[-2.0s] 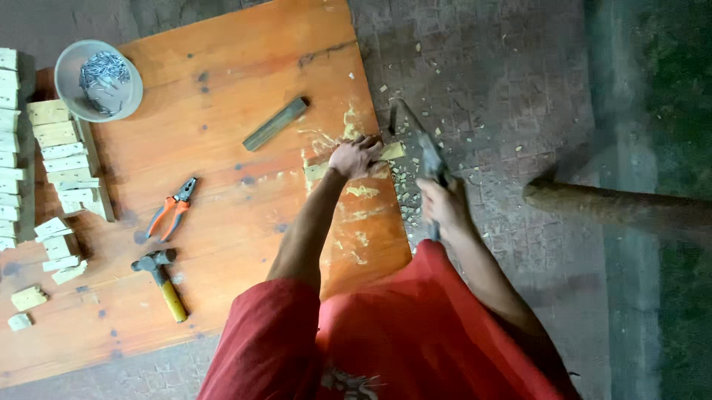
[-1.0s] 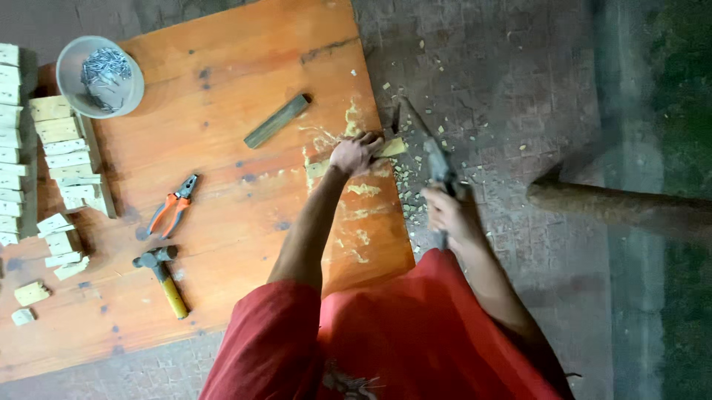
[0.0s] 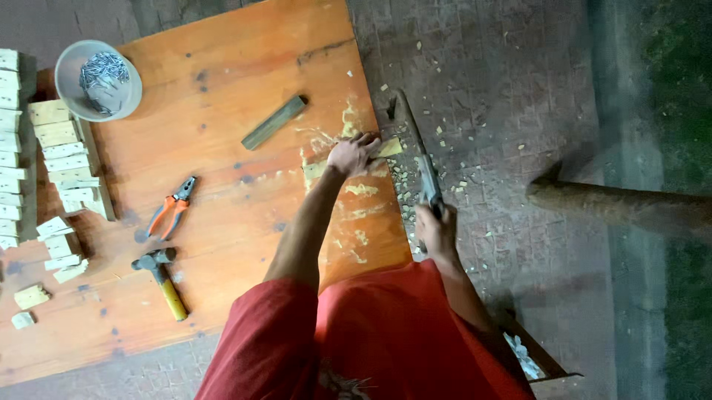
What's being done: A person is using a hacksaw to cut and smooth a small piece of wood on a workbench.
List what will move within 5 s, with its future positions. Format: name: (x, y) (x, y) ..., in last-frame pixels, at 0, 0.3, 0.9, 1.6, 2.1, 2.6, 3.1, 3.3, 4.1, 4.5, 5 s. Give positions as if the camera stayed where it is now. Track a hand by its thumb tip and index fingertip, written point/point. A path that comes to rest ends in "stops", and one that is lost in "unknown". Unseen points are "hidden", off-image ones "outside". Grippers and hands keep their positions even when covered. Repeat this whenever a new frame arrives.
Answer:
hacksaw with grey handle: (425, 163) (405, 123) (411, 129) (414, 139) (420, 148) (427, 132) (428, 143) (429, 156) (413, 130) (417, 152) (423, 172)
left hand: (378, 161)/(382, 141) (378, 156)/(377, 134) (379, 160)/(379, 141) (378, 157)/(379, 140) (386, 165)/(382, 167) (382, 165)/(379, 145) stops
right hand: (416, 207)/(422, 225) (398, 166)/(403, 178) (404, 170)/(409, 179) (406, 181)/(412, 194) (409, 187)/(413, 203) (416, 166)/(422, 182) (414, 184)/(416, 202) (416, 202)/(421, 223) (407, 172)/(409, 180) (413, 205)/(412, 206) (417, 222)/(425, 243)

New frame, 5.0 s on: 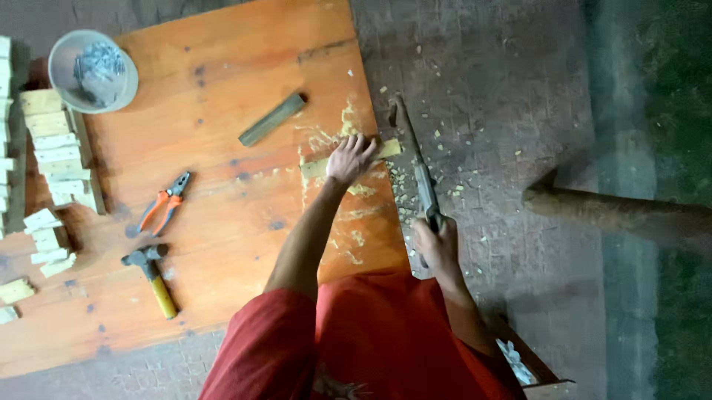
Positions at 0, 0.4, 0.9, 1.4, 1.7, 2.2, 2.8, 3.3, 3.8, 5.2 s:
hacksaw with grey handle: (422, 172) (408, 119) (412, 139) (431, 173) (429, 148) (403, 109) (423, 150) (411, 134) (421, 149) (434, 177)
right hand: (414, 223)/(422, 243) (400, 154)/(402, 166) (402, 177)/(406, 193) (422, 223)/(432, 244) (417, 191)/(428, 212) (396, 132)/(404, 152) (415, 189)/(419, 207) (401, 169)/(405, 191) (416, 188)/(417, 209) (430, 223)/(435, 247)

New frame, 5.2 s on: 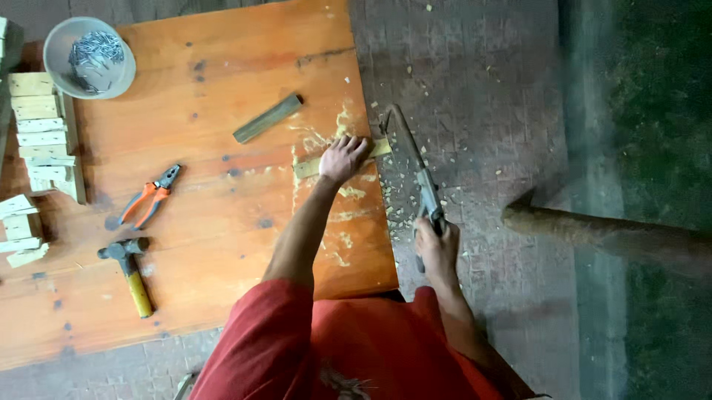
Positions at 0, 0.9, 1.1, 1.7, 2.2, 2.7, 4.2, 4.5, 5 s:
hacksaw with grey handle: (424, 176) (409, 146) (419, 173) (407, 137) (398, 125) (412, 160) (436, 154) (423, 165) (426, 178)
right hand: (418, 219)/(423, 242) (399, 183)/(405, 186) (410, 217)/(413, 239) (396, 176)/(398, 185) (384, 155)/(392, 158) (406, 198)/(408, 214) (425, 184)/(431, 204) (412, 205)/(419, 225) (415, 222)/(424, 244)

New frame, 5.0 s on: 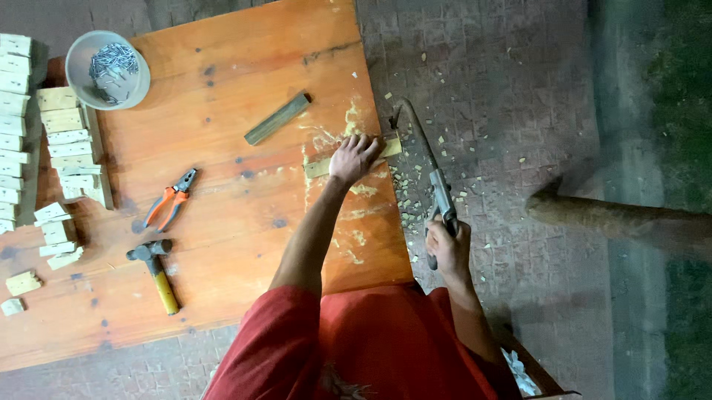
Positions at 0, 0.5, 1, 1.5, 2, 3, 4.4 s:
hacksaw with grey handle: (436, 174) (414, 131) (419, 151) (420, 150) (408, 119) (422, 162) (420, 149)
left hand: (378, 155)/(378, 141) (388, 165)/(381, 143) (385, 164)/(383, 146) (381, 157)/(376, 140) (381, 154)/(379, 143) (377, 152)/(375, 136) (375, 153)/(375, 135)
right hand: (426, 220)/(435, 243) (407, 168)/(409, 181) (395, 188)/(417, 190) (414, 189)/(419, 201) (401, 153)/(404, 168) (414, 206)/(419, 228) (417, 186)/(422, 196)

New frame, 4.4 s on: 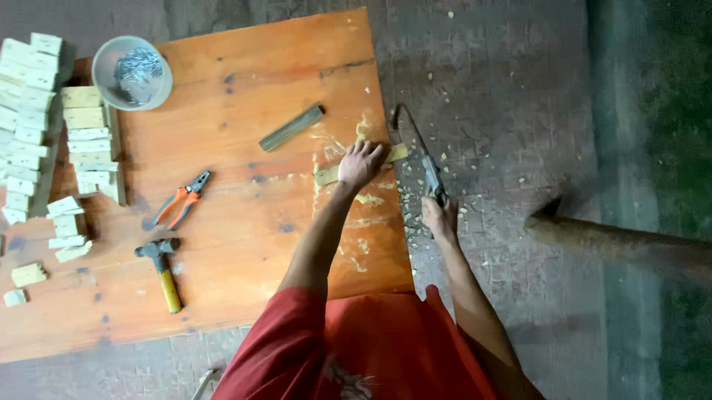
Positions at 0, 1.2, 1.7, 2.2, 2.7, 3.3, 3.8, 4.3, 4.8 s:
hacksaw with grey handle: (427, 162) (412, 202) (404, 196) (401, 184) (392, 178) (401, 187) (430, 196) stops
pale yellow wood strip: (360, 164) (332, 188) (319, 168) (316, 157) stops
dark brown wood strip: (291, 128) (291, 128) (291, 128) (291, 127) (294, 125) (342, 163) (360, 184) (361, 176) (365, 178)
left hand: (383, 165)/(384, 147) (337, 197)/(334, 183) (326, 176)/(323, 161) (310, 153)/(298, 135) (287, 138)/(285, 120) (330, 175)/(335, 159) (357, 198)/(360, 185) (356, 187)/(364, 175) (363, 187)/(366, 173)
right hand: (423, 198)/(427, 208) (410, 244)/(412, 267) (402, 240)/(407, 263) (397, 228)/(401, 248) (390, 224)/(391, 245) (393, 230)/(396, 252) (422, 237)/(425, 260) (433, 241)/(439, 263) (429, 242)/(434, 263)

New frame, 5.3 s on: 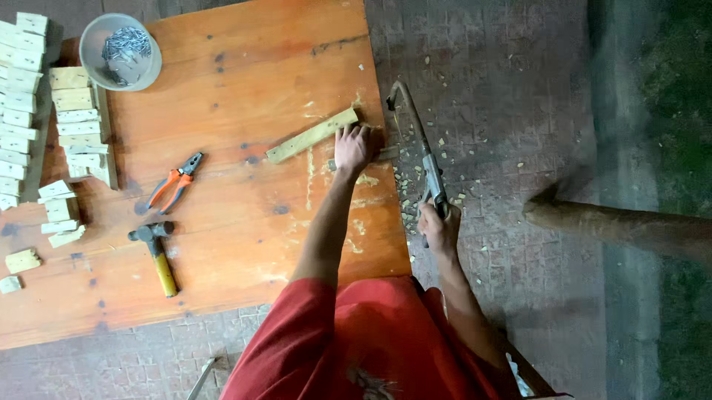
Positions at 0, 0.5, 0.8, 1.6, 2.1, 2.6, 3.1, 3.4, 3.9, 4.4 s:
hacksaw with grey handle: (428, 159) (421, 155) (428, 154) (424, 145) (419, 148) (408, 117) (423, 150) (431, 154) stops
dark brown wood strip: (363, 159) (365, 156) (367, 155) (368, 156) (366, 155) (367, 156) (366, 154) (364, 157) (360, 156) (362, 145)
left hand: (371, 139)/(367, 134) (369, 138)/(370, 132) (371, 140)/(368, 133) (372, 144)/(372, 138) (378, 137)/(374, 139) (376, 137)/(374, 139) (378, 127)/(372, 131) (378, 159)/(374, 143) (375, 158)/(374, 148) (384, 153)/(381, 130)
right hand: (421, 202)/(425, 227) (415, 202)/(418, 223) (421, 203)/(425, 222) (416, 187)/(419, 210) (408, 197)/(412, 218) (402, 157)/(405, 173) (416, 197)/(421, 215) (421, 198)/(423, 222) stops

